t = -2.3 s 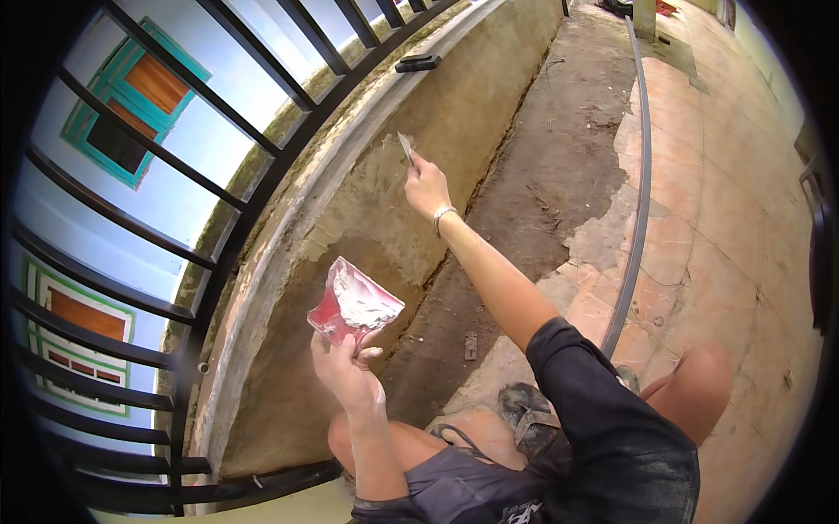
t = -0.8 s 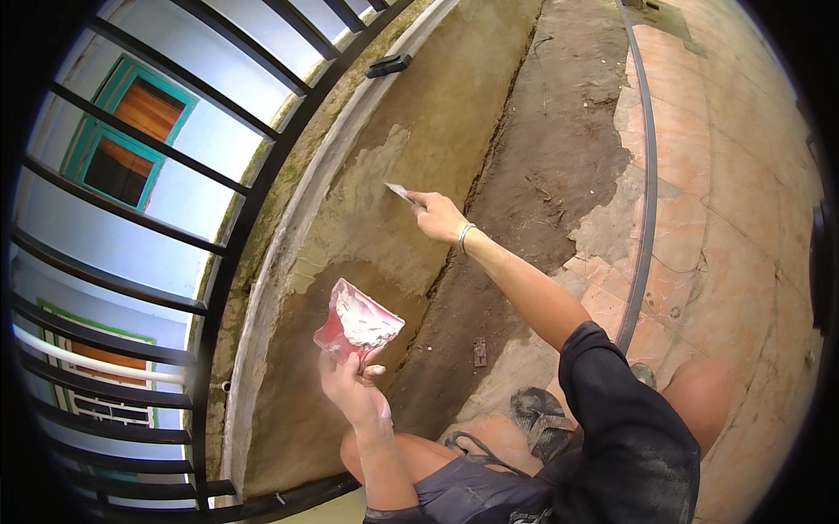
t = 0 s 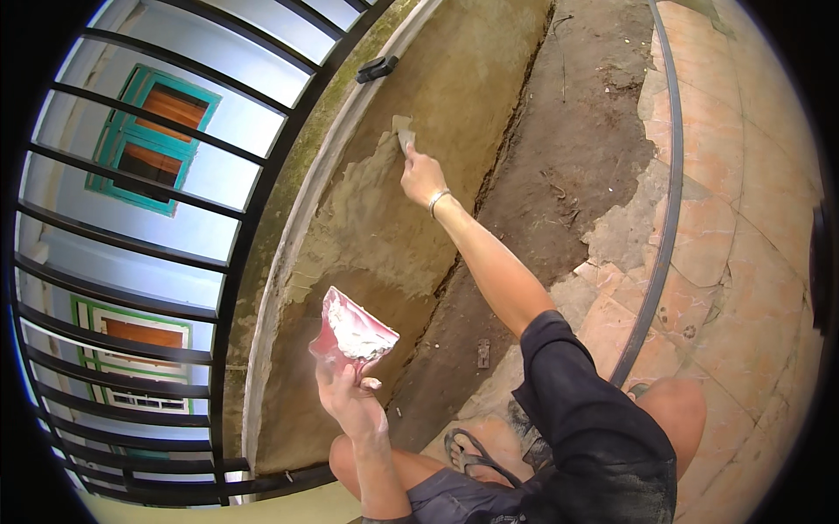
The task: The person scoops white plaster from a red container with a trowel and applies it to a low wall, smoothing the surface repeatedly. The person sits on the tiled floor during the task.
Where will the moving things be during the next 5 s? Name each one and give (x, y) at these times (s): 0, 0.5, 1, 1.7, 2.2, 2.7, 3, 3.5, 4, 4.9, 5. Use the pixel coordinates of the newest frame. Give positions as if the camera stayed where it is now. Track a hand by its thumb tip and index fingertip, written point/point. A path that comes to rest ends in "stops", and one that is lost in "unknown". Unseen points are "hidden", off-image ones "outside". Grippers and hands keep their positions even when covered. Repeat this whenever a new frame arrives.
red plastic plaster container: (351, 334) (350, 335) (351, 336) (339, 345) (348, 366) (342, 356) (347, 349) (345, 332) (339, 336) (329, 357) (318, 370)
small metal trowel: (408, 145) (395, 171) (414, 180) (389, 151) (411, 259) (367, 313) (387, 324) (401, 287) (372, 256) (340, 274) (340, 282)
left hand: (349, 368)/(330, 346) (346, 366)/(329, 345) (347, 367)/(329, 345) (332, 376)/(316, 354) (335, 391)/(332, 375) (331, 382)/(332, 365) (338, 374)/(339, 353) (343, 355)/(347, 337) (337, 358)/(337, 341) (326, 378)/(324, 366) (315, 391)/(313, 379)
right hand: (408, 162)/(407, 147) (399, 189)/(398, 167) (419, 187)/(415, 173) (386, 165)/(386, 155) (415, 272)/(412, 255) (385, 326)/(365, 312) (415, 323)/(380, 320) (422, 287)/(396, 284) (381, 257)/(367, 252) (357, 280)/(334, 271) (358, 296)/(339, 281)

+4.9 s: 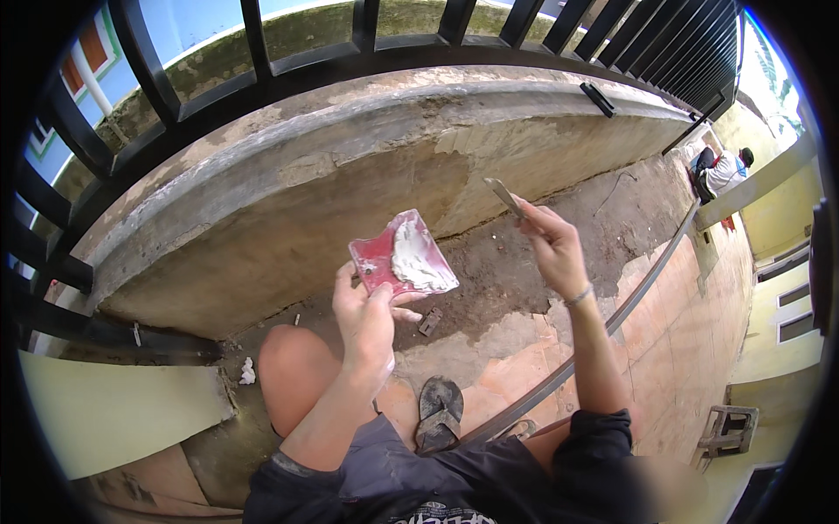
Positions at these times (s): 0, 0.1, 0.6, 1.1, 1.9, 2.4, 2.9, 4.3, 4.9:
red plastic plaster container: (401, 258) (376, 263) (344, 272) (348, 269) (375, 252) (382, 249) (365, 251) (396, 252) (375, 252)
small metal trowel: (510, 203) (474, 197) (452, 187) (427, 187) (450, 218) (466, 212) (433, 209) (461, 251) (452, 161)
left hand: (386, 282)/(370, 258) (358, 289)/(343, 264) (326, 308)/(311, 276) (327, 303)/(313, 273) (358, 279)/(340, 253) (366, 275)/(345, 247) (348, 281)/(327, 251) (379, 272)/(362, 243) (355, 284)/(338, 254)
right hand: (522, 225)/(511, 196) (480, 225)/(478, 197) (440, 214)/(449, 182) (428, 208)/(432, 173) (492, 238)/(465, 213) (509, 236)/(479, 206) (438, 237)/(437, 204) (484, 266)/(478, 250) (446, 197)/(453, 163)

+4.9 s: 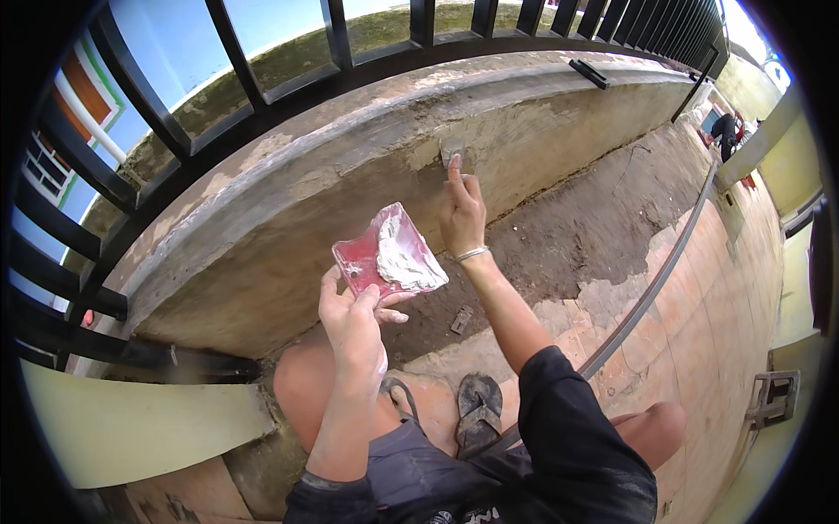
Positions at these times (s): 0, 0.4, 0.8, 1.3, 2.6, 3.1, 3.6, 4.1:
small metal trowel: (452, 160) (454, 151) (459, 173) (453, 214) (489, 200) (445, 195) (453, 164) (457, 178)
left hand: (372, 287)/(354, 261) (368, 286)/(352, 262) (369, 284)/(351, 260) (374, 276)/(355, 254) (367, 271)/(345, 247) (369, 279)/(344, 257) (368, 278)/(346, 255) (377, 269)/(356, 245)
right hand: (453, 196)/(453, 161) (460, 198)/(461, 166) (461, 201)/(461, 169) (472, 234)/(454, 207) (501, 231)/(494, 203) (450, 213)/(448, 185) (461, 207)/(459, 178) (464, 211)/(460, 177)

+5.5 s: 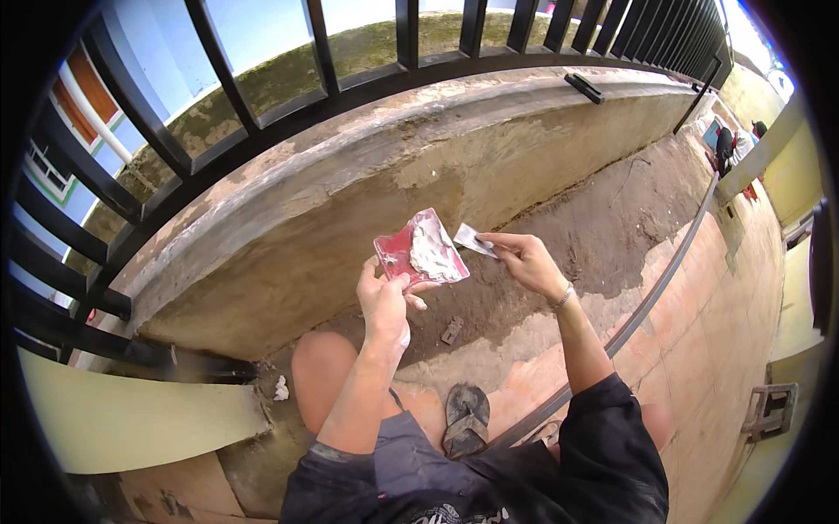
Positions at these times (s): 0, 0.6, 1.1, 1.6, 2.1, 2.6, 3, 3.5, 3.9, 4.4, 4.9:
red plastic plaster container: (421, 252) (436, 260) (429, 255) (416, 249) (383, 263) (380, 265) (377, 267) (381, 270) (377, 267) (383, 266) (383, 264)
small metal trowel: (478, 242) (459, 223) (460, 223) (477, 277) (452, 181) (444, 211) (433, 213) (417, 188) (431, 201) (452, 174) (440, 173)
left hand: (406, 275)/(392, 251) (421, 274)/(410, 247) (416, 272)/(404, 244) (403, 269)/(389, 245) (364, 289)/(350, 266) (360, 291)/(347, 267) (356, 299)/(347, 272) (359, 302)/(351, 274) (356, 297)/(345, 269) (361, 298)/(354, 271) (362, 293)/(351, 266)
right hand: (494, 252)/(485, 235) (487, 214)/(470, 218) (487, 215)/(484, 213) (502, 264)/(499, 266) (453, 213)/(458, 186) (445, 215)/(452, 186) (429, 228)/(434, 201) (423, 223)/(425, 198) (431, 215)/(432, 188) (450, 213)/(455, 188) (448, 210)/(450, 185)

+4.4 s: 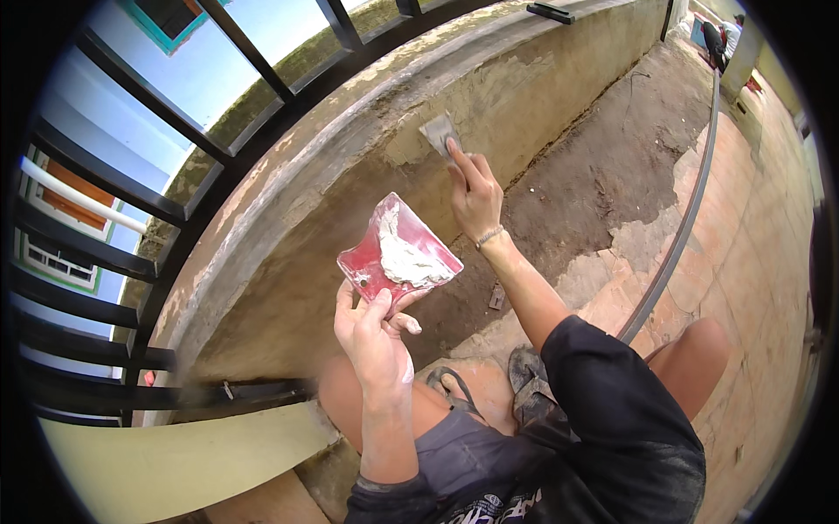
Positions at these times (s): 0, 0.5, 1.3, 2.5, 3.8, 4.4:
red plastic plaster container: (397, 253) (398, 251) (386, 249) (376, 254) hidden (395, 248)
small metal trowel: (446, 141) (433, 145) (416, 193) (444, 147) (482, 144) (455, 161)
left hand: (383, 291)/(370, 266) (383, 285)/(368, 261) (374, 290)/(354, 263) (365, 302)/(344, 268) unknown
right hand: (456, 182)/(453, 155) (454, 179)/(447, 154) (416, 202)/(423, 177) (423, 184)/(430, 157) (455, 167)/(471, 144) (454, 162)/(467, 137)

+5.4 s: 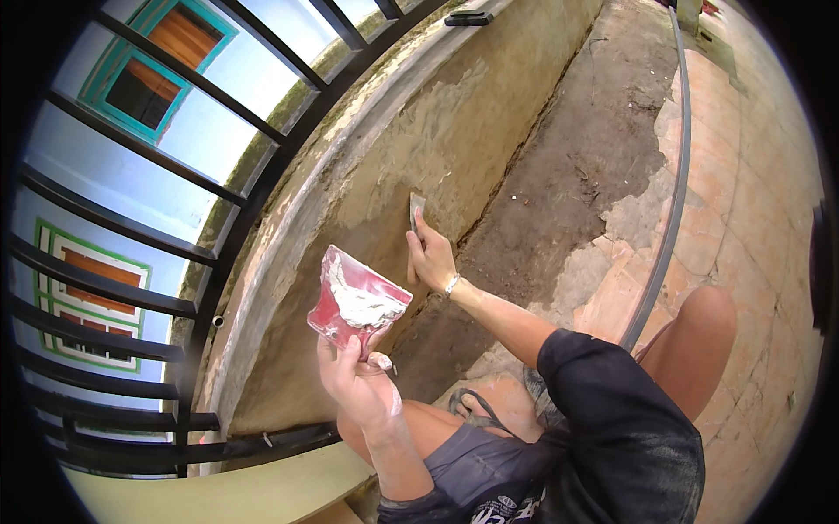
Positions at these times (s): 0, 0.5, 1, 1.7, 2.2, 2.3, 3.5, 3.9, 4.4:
red plastic plaster container: (357, 301) (358, 301) (355, 301) (354, 302) (353, 303) (354, 302) (378, 284) (430, 260) (434, 262)
small metal trowel: (416, 220) (440, 193) (411, 213) (432, 183) (394, 182) (396, 186) (419, 181) (423, 217) (437, 218)
left hand: (354, 338)/(336, 313) (352, 340)/(338, 313) (351, 341)/(335, 315) (349, 342)/(331, 317) (347, 342)/(329, 318) (348, 342)/(329, 317) (372, 314)/(359, 293) (419, 282)/(403, 258) (419, 281)/(409, 250)
right hand: (415, 217)/(423, 192) (427, 212)/(437, 193) (412, 224)/(418, 198) (421, 209)/(425, 193) (395, 179)/(401, 150) (396, 185)/(401, 154) (445, 195)/(413, 176) (459, 197)/(429, 212) (459, 192)/(442, 221)

